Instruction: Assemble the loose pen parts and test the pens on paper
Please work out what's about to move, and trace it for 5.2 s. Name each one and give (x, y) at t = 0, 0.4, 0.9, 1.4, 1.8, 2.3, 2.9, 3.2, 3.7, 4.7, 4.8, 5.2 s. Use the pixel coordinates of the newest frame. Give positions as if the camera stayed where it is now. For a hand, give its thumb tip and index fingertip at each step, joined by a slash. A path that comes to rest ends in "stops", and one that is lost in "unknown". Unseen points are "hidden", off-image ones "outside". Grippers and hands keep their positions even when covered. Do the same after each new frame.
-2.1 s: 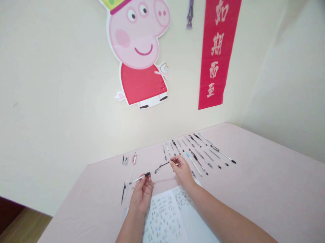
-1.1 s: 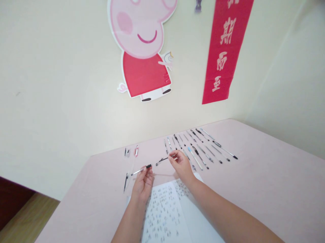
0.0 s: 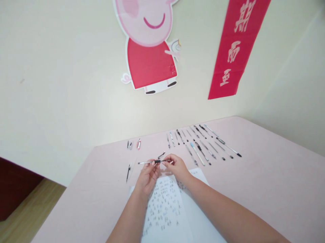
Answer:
small pen tip cone: hidden hidden hidden hidden hidden hidden (164, 154) (162, 156) (160, 157) stops
right hand: (163, 162)/(164, 161) (165, 160)/(164, 159) (164, 162)/(164, 163) (171, 161)/(163, 155) (166, 155)/(160, 155) (172, 155)/(169, 157) (165, 155)/(164, 155) (163, 157)/(162, 156) (161, 158)/(161, 157) (160, 159)/(160, 159) stops

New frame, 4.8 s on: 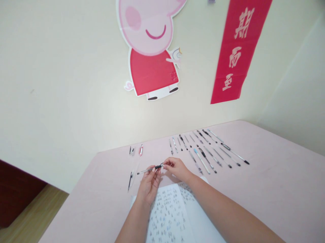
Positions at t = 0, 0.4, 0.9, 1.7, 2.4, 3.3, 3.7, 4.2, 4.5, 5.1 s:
clear pen with black grip: (149, 170) (151, 170) (151, 170) (152, 170) (152, 171) (153, 170) (154, 169) (161, 165) (187, 160) (200, 189)
left hand: (155, 169)/(154, 167) (157, 169)/(155, 167) (157, 170)/(155, 167) (158, 169)/(156, 168) (158, 169)/(156, 168) (159, 170)/(157, 168) (160, 170)/(158, 167) (163, 173)/(159, 165) (166, 174)/(164, 169) (167, 177)/(168, 173)
right hand: (164, 167)/(163, 167) (164, 166)/(164, 168) (164, 167)/(164, 168) (164, 165)/(166, 171) (164, 166)/(166, 170) (163, 167)/(166, 171) (162, 171)/(161, 168) (165, 167)/(163, 167) (178, 169)/(178, 173) (191, 200)/(190, 201)

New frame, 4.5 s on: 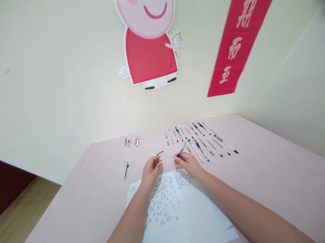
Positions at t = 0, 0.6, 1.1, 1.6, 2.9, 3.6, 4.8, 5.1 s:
clear pen with black grip: (182, 149) (194, 175) (197, 179) (197, 177) (195, 179) (195, 179) (198, 175) (196, 176)
left hand: (163, 163)/(161, 158) (163, 165)/(164, 162) (163, 165)/(164, 163) (166, 177)/(179, 177) (167, 183)/(182, 187) stops
right hand: (174, 158)/(174, 161) (186, 185)/(184, 186) (189, 188)/(186, 188) (189, 187)/(185, 187) (188, 188)/(185, 189) (189, 188)/(186, 190) (188, 185)/(187, 187) (189, 186)/(186, 187)

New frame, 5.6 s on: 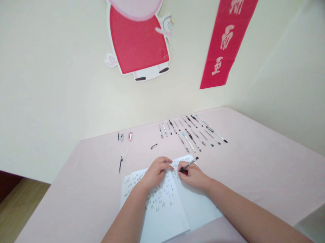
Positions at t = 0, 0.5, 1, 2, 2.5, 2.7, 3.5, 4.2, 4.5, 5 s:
clear pen with black grip: (188, 165) (189, 165) (188, 166) (191, 163) (192, 165) (192, 165) (190, 158) (187, 158) stops
clear pen cap with black clip: (154, 146) (154, 146) (154, 146) (154, 145) (157, 151) (158, 150) (169, 156) (172, 158) stops
left hand: (162, 171)/(175, 171) (159, 160)/(165, 159) (152, 152)/(157, 150) (155, 153)/(159, 150) (155, 154)/(158, 154) (156, 153)/(158, 152) (167, 158)/(171, 153) (172, 161)/(175, 158) stops
right hand: (181, 173)/(179, 174) (181, 174)/(180, 175) (182, 175)/(179, 177) (180, 170)/(179, 170) (181, 170)/(177, 170) (180, 167)/(176, 168) (181, 159)/(180, 158) (183, 156)/(184, 159) (184, 154)/(187, 160) (184, 154)/(186, 159)

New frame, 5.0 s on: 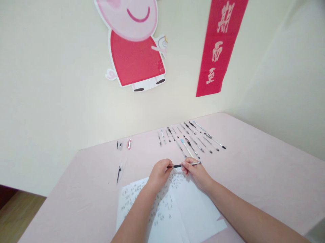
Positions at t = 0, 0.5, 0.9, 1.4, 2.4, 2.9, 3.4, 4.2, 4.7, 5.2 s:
clear pen with black grip: (185, 165) (183, 165) (180, 158) (179, 155) stops
clear pen cap with black clip: (171, 167) (169, 165) (165, 154) (174, 146) stops
translucent pen barrel: (124, 163) (124, 163) (124, 163) (124, 163) (124, 163) (124, 163) (126, 161) (128, 159) (138, 158) (148, 157)
left hand: (170, 169)/(173, 169) (169, 167)/(172, 167) (161, 164)/(163, 161) (162, 164)/(164, 164) (164, 165)/(167, 166) (164, 165)/(167, 165) (124, 161)/(120, 159) (128, 165)/(127, 162) (142, 163)/(142, 160) (147, 161)/(146, 156)
right hand: (182, 162)/(184, 168) (182, 163)/(181, 166) (185, 161)/(181, 159) (184, 164)/(178, 158) (181, 170)/(175, 167) (177, 178)/(173, 180) stops

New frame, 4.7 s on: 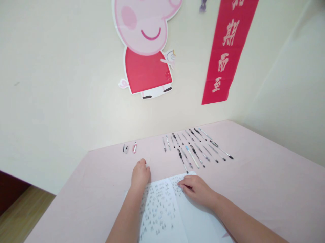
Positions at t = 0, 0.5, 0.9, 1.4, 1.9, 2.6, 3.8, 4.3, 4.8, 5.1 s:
translucent pen barrel: (143, 163) (153, 162) (150, 165) (143, 162) (139, 163) (136, 162) (139, 160) (143, 160) stops
black ink refill: hidden hidden (148, 174) (148, 173) (148, 173) (148, 173) (156, 168) (158, 161) stops
left hand: (147, 167)/(147, 165) (151, 166)/(151, 161) (149, 160)/(147, 158) (142, 159)/(140, 157) (141, 158)/(138, 157) (137, 158)/(139, 156) (139, 156)/(140, 153) (144, 161)/(145, 153) stops
right hand: (182, 185)/(178, 189) (182, 185)/(178, 189) (182, 185)/(178, 189) (182, 184)/(179, 189) (171, 183)/(168, 186) (157, 170)/(155, 169) (168, 169)/(166, 170) (172, 164)/(169, 166) (173, 163)/(171, 165) (173, 161)/(171, 163)

